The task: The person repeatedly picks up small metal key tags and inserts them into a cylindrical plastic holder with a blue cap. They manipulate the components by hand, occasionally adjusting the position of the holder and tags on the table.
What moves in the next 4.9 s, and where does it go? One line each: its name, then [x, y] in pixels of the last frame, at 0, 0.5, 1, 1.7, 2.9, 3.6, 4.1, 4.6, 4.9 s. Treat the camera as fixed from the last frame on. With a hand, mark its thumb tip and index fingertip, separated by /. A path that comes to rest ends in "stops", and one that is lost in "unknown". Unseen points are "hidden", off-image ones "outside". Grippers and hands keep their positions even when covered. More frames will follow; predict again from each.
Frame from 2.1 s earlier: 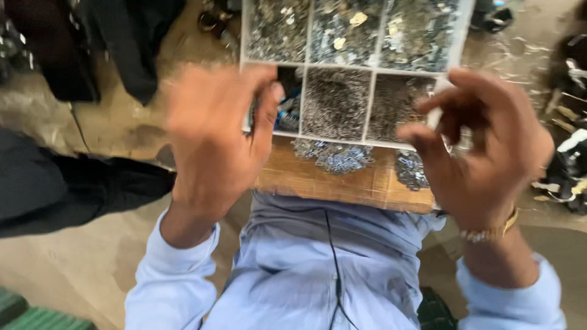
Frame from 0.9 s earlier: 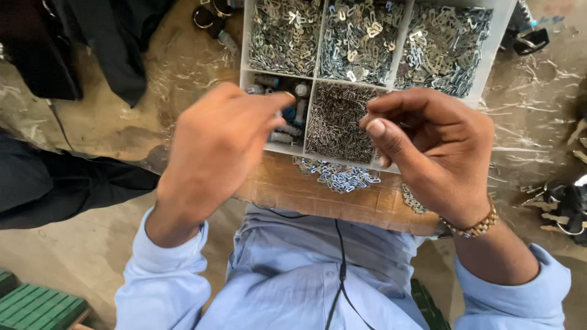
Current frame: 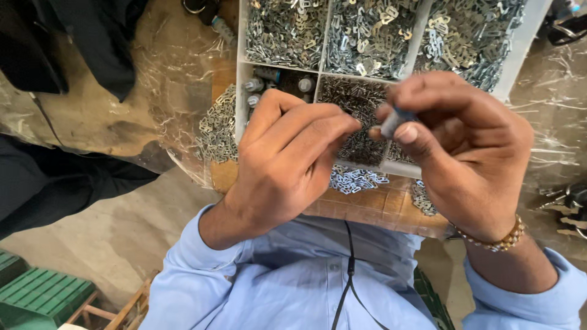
grey slotted cylinder with blue cap: [394, 121] [393, 127] [387, 132] [390, 121] [383, 134] [387, 122] [385, 129] [380, 125] [385, 131]
left hand: [333, 131]/[347, 116] [361, 140]/[355, 128] [364, 138]/[361, 125] [361, 133]/[358, 123] [376, 142]/[369, 125] [364, 129]/[361, 118] [371, 132]/[365, 121] [366, 129]/[361, 119] [377, 137]/[367, 126]
right hand: [407, 123]/[406, 101] [376, 142]/[400, 99] [382, 143]/[405, 118] [385, 131]/[410, 102] [379, 137]/[401, 123] [388, 127]/[409, 110] [382, 134]/[408, 120] [375, 138]/[400, 117] [369, 142]/[396, 123]

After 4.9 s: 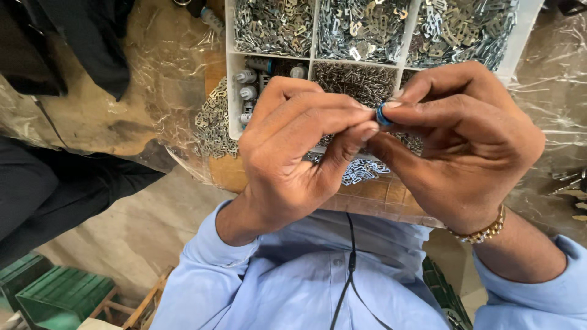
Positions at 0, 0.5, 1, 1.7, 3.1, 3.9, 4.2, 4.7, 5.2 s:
grey slotted cylinder with blue cap: [382, 116] [385, 100] [385, 116] [376, 145] [423, 247] [503, 225] [437, 251] [355, 249] [352, 245]
left hand: [372, 123]/[361, 111] [351, 115]/[344, 104] [358, 123]/[343, 119] [354, 147]/[323, 136] unknown
right hand: [366, 129]/[393, 107] [382, 113]/[405, 82] [376, 124]/[403, 109] [370, 147]/[388, 134] [412, 258]/[441, 239] [477, 236]/[524, 217] [416, 262]/[450, 240] [350, 264]/[364, 238] [345, 262]/[358, 238]

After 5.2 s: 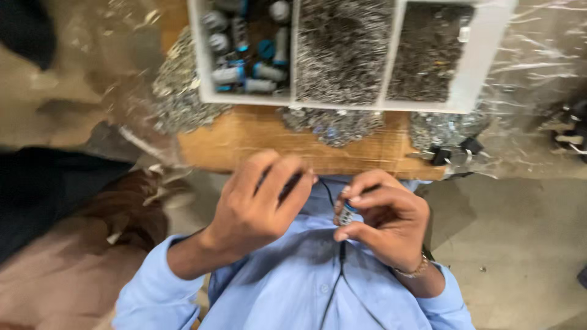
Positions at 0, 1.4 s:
grey slotted cylinder with blue cap: [347, 213] [358, 202]
left hand: [304, 185]/[308, 168] [345, 220]/[374, 211]
right hand: [340, 231]/[352, 204] [353, 226]/[364, 197]

